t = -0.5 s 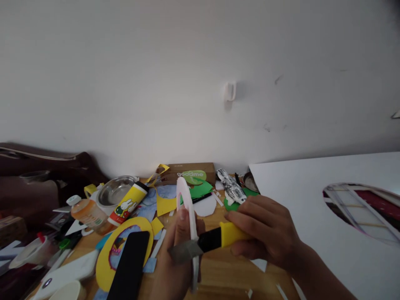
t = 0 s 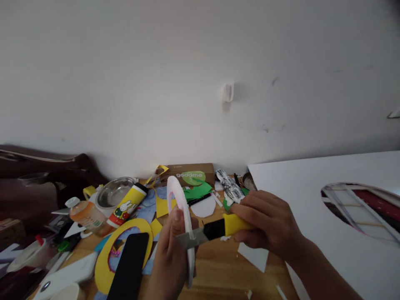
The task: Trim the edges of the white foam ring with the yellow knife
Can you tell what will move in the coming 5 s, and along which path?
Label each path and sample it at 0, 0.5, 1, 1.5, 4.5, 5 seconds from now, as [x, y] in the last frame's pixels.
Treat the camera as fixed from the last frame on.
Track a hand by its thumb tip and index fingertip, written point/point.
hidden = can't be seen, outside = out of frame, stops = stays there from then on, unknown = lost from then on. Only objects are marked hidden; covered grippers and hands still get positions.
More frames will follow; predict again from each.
white foam ring: [188, 227] [196, 230] [196, 230] [201, 228] [200, 229] [206, 225]
yellow utility knife: [226, 225] [225, 229] [229, 217] [232, 217] [233, 214] [242, 206]
left hand: [184, 210]/[194, 235] [200, 216]/[199, 229] [189, 211]/[201, 234] [196, 212]/[208, 227] [197, 214]/[201, 222] [202, 215]/[207, 216]
right hand: [233, 241]/[230, 215] [236, 238]/[232, 212] [239, 231]/[234, 208] [243, 227]/[237, 206] [240, 226]/[235, 205] [252, 216]/[243, 198]

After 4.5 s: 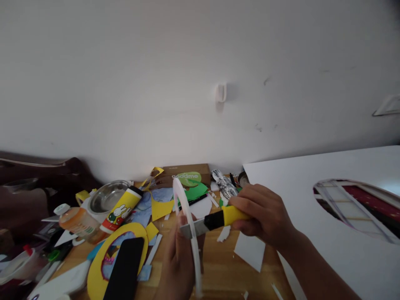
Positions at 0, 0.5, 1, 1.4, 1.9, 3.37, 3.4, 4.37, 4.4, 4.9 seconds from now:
white foam ring: [193, 233] [198, 229] [187, 228] [188, 229] [186, 228] [186, 233] [185, 233] [192, 233] [193, 233] [198, 228]
yellow utility knife: [225, 217] [234, 208] [220, 227] [218, 233] [222, 226] [214, 228] [215, 227] [218, 223] [218, 223] [224, 218]
left hand: [190, 219]/[194, 226] [194, 219]/[200, 219] [177, 216]/[191, 238] [175, 216]/[195, 243] [178, 217]/[195, 242] [178, 207]/[190, 230] [177, 208]/[189, 230] unknown
right hand: [232, 230]/[228, 207] [244, 219]/[236, 200] [232, 240]/[227, 214] [229, 244]/[225, 215] [231, 242]/[227, 214] [223, 239]/[222, 215] [223, 239]/[222, 215] [228, 231]/[227, 209] [229, 231]/[228, 209] [232, 231]/[230, 209]

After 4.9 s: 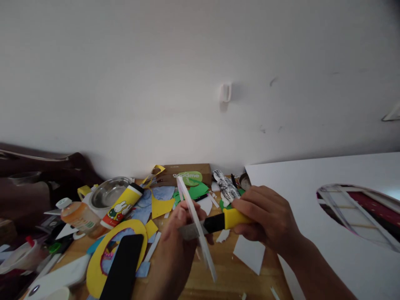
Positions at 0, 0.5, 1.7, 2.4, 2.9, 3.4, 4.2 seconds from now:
white foam ring: [199, 228] [180, 244] [195, 224] [186, 229] [187, 228] [194, 232] [185, 228]
yellow utility knife: [226, 219] [213, 227] [226, 222] [223, 230] [228, 227] [224, 238] [218, 232]
left hand: [183, 204]/[197, 216] [165, 205]/[183, 228] [190, 219]/[205, 237] [175, 212]/[191, 243] [176, 217]/[195, 246] [185, 216]/[197, 232] [178, 208]/[190, 237]
right hand: [234, 232]/[232, 210] [220, 238]/[220, 216] [238, 235]/[234, 212] [233, 244]/[230, 217] [240, 238]/[235, 214] [239, 248]/[232, 219] [224, 247]/[224, 219]

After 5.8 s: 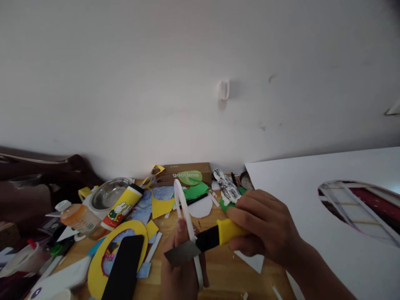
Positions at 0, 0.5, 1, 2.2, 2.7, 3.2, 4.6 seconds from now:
white foam ring: hidden [195, 230] [200, 234] [190, 229] [187, 234] [185, 240] [210, 239]
yellow utility knife: [220, 233] [226, 226] [226, 228] [222, 225] [225, 225] [212, 236] [241, 212]
right hand: [233, 245]/[229, 217] [236, 242]/[233, 215] [241, 240]/[236, 213] [232, 238]/[230, 213] [236, 236]/[234, 212] [223, 247]/[224, 219] [249, 222]/[245, 203]

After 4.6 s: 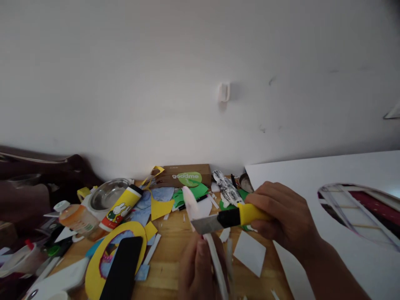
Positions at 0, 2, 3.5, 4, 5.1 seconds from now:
white foam ring: [209, 242] [193, 227] [181, 225] [185, 228] [190, 232]
yellow utility knife: [241, 215] [220, 232] [221, 238] [225, 233] [225, 240]
left hand: [202, 240]/[215, 254] [201, 226]/[200, 239] [178, 217]/[191, 231] [183, 218]/[196, 239] [192, 221]/[200, 228]
right hand: [249, 225]/[245, 206] [230, 243]/[229, 216] [228, 245]/[230, 223] [230, 242]/[231, 221] [236, 224]/[236, 228]

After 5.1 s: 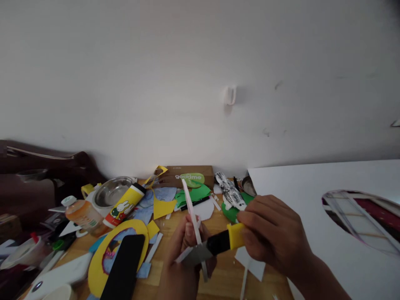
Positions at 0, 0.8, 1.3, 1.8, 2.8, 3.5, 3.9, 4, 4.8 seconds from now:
white foam ring: [196, 229] [203, 225] [205, 221] [201, 233] [205, 230] [206, 232] [207, 228] [209, 231] [207, 228]
yellow utility knife: [230, 238] [235, 226] [237, 222] [228, 231] [239, 228] [238, 229] [238, 228] [235, 230] [240, 227]
left hand: [198, 218]/[205, 226] [205, 229]/[204, 224] [205, 219]/[214, 216] [195, 214]/[204, 234] [201, 217]/[206, 224] [201, 221]/[208, 237] [204, 224]/[210, 239] [205, 224]/[211, 238] [203, 222]/[215, 238]
right hand: [242, 223]/[241, 227] [247, 214]/[244, 218] [249, 210]/[247, 213] [241, 218]/[239, 222] [252, 213]/[249, 218] [249, 215]/[246, 219] [249, 213]/[247, 219] stops

